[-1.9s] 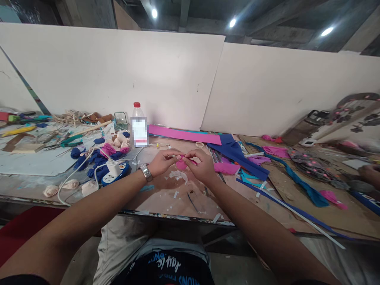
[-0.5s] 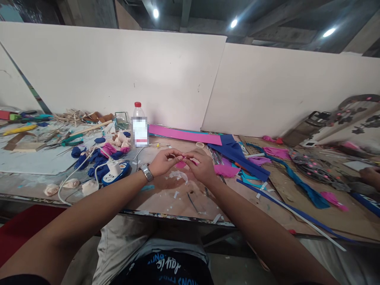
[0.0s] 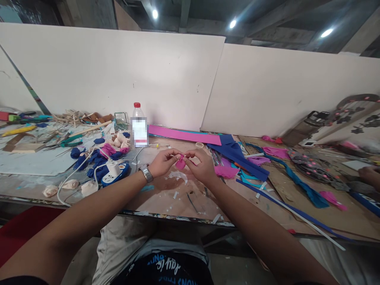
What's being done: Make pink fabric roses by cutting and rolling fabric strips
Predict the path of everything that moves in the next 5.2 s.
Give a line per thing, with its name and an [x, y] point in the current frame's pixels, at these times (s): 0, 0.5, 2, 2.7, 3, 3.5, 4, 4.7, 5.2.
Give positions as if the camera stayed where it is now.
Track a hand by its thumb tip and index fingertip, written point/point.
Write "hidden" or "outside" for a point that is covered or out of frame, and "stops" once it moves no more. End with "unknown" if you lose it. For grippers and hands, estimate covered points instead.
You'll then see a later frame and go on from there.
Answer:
left hand: [182, 156]/[183, 157] [183, 157]/[185, 157] [182, 158]/[189, 156] [182, 159]/[187, 151] [181, 156]/[184, 145] [179, 151]/[175, 156] [180, 151]/[176, 158] [183, 157]/[178, 160] [183, 162]/[177, 164]

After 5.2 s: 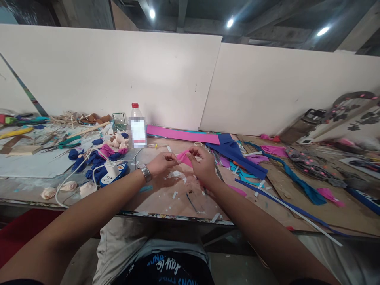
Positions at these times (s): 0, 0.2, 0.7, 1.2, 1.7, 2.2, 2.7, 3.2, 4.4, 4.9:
pink fabric strip: [184, 158] [183, 159] [179, 164] stops
left hand: [182, 162]/[176, 164] [178, 160]/[177, 159] [182, 158]/[181, 157] [181, 156]/[180, 152] [179, 154]/[178, 154] [181, 158]/[180, 155] [181, 159]/[179, 157] [181, 159]/[182, 156] stops
right hand: [188, 153]/[188, 152] [186, 154]/[185, 153] [179, 159]/[176, 158] [180, 159]/[180, 154] [181, 158]/[182, 159] [182, 158]/[183, 159] [183, 158]/[183, 157] [181, 159]/[182, 159] stops

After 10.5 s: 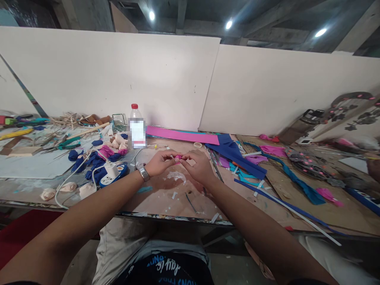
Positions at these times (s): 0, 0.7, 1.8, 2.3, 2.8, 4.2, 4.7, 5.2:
left hand: [181, 160]/[184, 158] [179, 155]/[178, 153] [181, 158]/[182, 157] [181, 158]/[182, 155] [179, 156]/[178, 154] [180, 158]/[181, 154] stops

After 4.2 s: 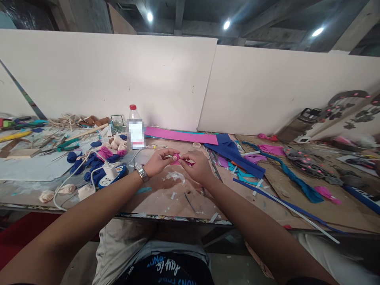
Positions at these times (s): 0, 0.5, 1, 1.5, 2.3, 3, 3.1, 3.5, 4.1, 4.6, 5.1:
left hand: [179, 158]/[180, 154] [179, 158]/[180, 156] [179, 158]/[179, 156] [178, 158]/[179, 156] [178, 158]/[177, 156] [177, 159]/[173, 152] [178, 159]/[175, 152] [172, 148]/[170, 154] [177, 154]/[171, 151] [179, 157]/[180, 159] [178, 156]/[176, 159]
right hand: [179, 160]/[179, 161] [179, 160]/[181, 160] [178, 160]/[181, 160] [179, 159]/[180, 160] [179, 159]/[181, 161] [179, 161]/[174, 152] [179, 162]/[173, 155] [185, 155]/[184, 151] [181, 157]/[182, 152] stops

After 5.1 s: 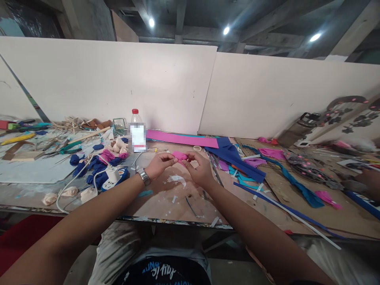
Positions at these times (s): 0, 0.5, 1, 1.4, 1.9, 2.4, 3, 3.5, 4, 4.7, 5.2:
pink fabric strip: [180, 157] [182, 158] [178, 163] [177, 162] [177, 164] [179, 166] stops
left hand: [179, 160]/[177, 162] [178, 159]/[174, 162] [180, 164]/[181, 157] [179, 162]/[179, 160] [178, 161]/[179, 157] [178, 163]/[180, 160] [179, 163]/[179, 159] [180, 164]/[181, 160] [179, 162]/[180, 157] [178, 161]/[179, 155] [180, 164]/[182, 156]
right hand: [183, 160]/[184, 156] [185, 158]/[185, 153] [178, 165]/[178, 159] [180, 165]/[182, 163] stops

